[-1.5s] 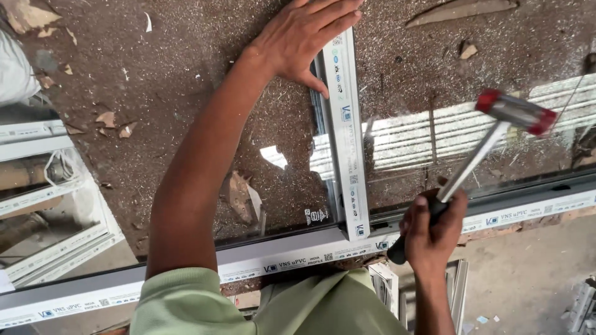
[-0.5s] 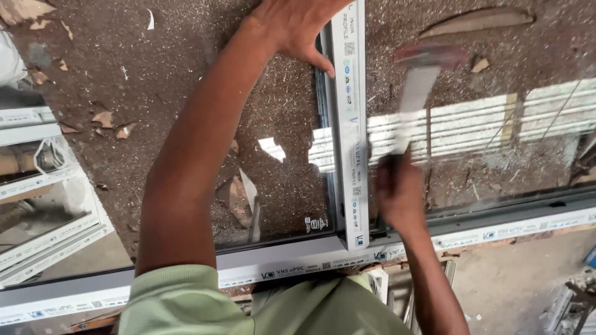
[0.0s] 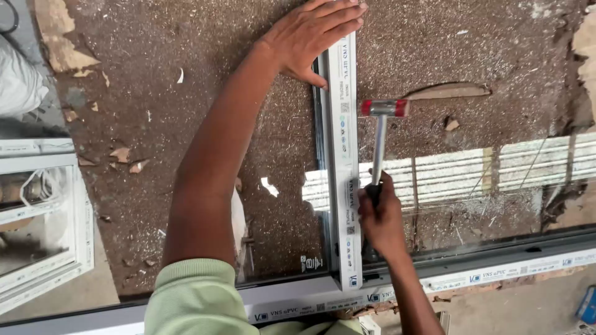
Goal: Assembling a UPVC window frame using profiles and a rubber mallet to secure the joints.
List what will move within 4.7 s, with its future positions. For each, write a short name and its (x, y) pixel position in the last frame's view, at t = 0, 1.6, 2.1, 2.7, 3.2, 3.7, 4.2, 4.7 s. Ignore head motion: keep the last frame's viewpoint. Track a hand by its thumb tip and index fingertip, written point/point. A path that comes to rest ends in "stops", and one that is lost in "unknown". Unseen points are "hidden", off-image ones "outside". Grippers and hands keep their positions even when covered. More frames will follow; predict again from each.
red-tipped mallet with black grip: (377, 167) (460, 99) (502, 63) (395, 62) (414, 37) (394, 46) (438, 63) outside
white uPVC mullion profile with printed film: (342, 112) hidden hidden (360, 109) (349, 118) (355, 120) (357, 126) (357, 127)
right hand: (362, 195)/(372, 173) (419, 131)/(449, 87) (441, 103)/(479, 63) (388, 91)/(407, 49) (402, 73)/(415, 30) (384, 82)/(399, 39) (411, 89)/(425, 52) outside

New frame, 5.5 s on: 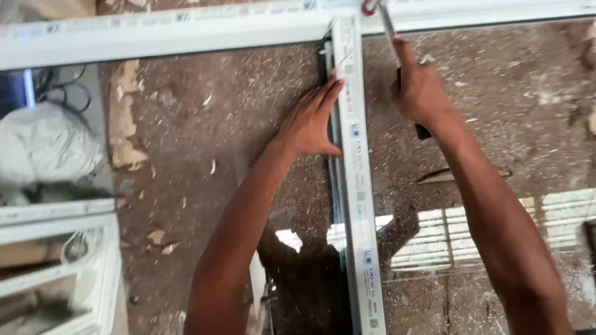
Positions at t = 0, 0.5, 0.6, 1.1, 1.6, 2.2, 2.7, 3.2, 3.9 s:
red-tipped mallet with black grip: (397, 54) (457, 168) (452, 184) (450, 164) (460, 75) stops
white uPVC mullion profile with printed film: (358, 195) (381, 183) (377, 179) (369, 154) (364, 111) (333, 62) (361, 85) (332, 81) (347, 108)
left hand: (347, 158)/(343, 76) (372, 128)/(382, 65) (388, 96)/(391, 51) (408, 38)/outside (385, 1)/outside outside outside outside (373, 5)/outside
right hand: (408, 81)/(407, 44) (437, 183)/(464, 149) (438, 198)/(464, 169) (435, 145)/(461, 119) outside outside outside outside outside

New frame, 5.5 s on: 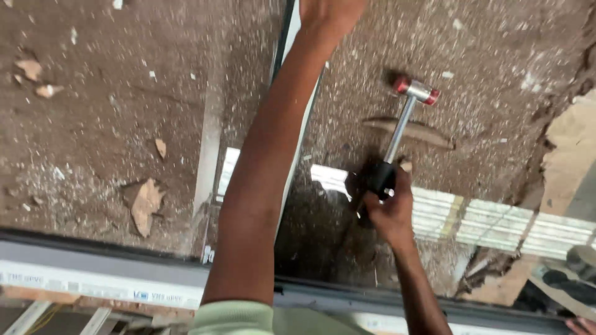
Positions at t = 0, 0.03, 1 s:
red-tipped mallet with black grip: (394, 147) (399, 154) outside
white uPVC mullion profile with printed film: (304, 116) (308, 116) (299, 89)
left hand: (355, 3)/(346, 4) (355, 2)/(347, 5) outside
right hand: (370, 194)/(389, 167) (383, 196)/(395, 171) (414, 33)/outside

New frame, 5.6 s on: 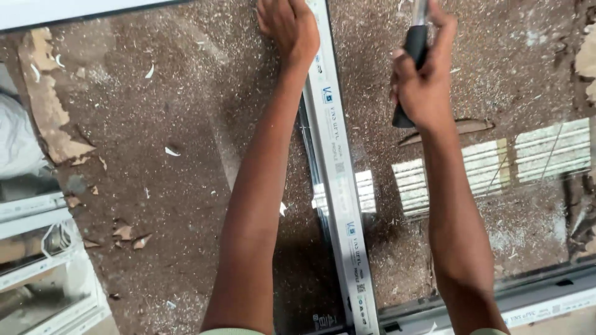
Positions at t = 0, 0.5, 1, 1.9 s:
red-tipped mallet with black grip: (419, 20) (409, 59) (460, 302) (455, 332)
white uPVC mullion profile with printed film: (335, 163) (335, 161) (354, 143) (405, 94)
left hand: outside outside/(298, 2) unknown
right hand: (408, 47)/(438, 8) (389, 102)/(407, 59) (434, 327)/(465, 304) outside

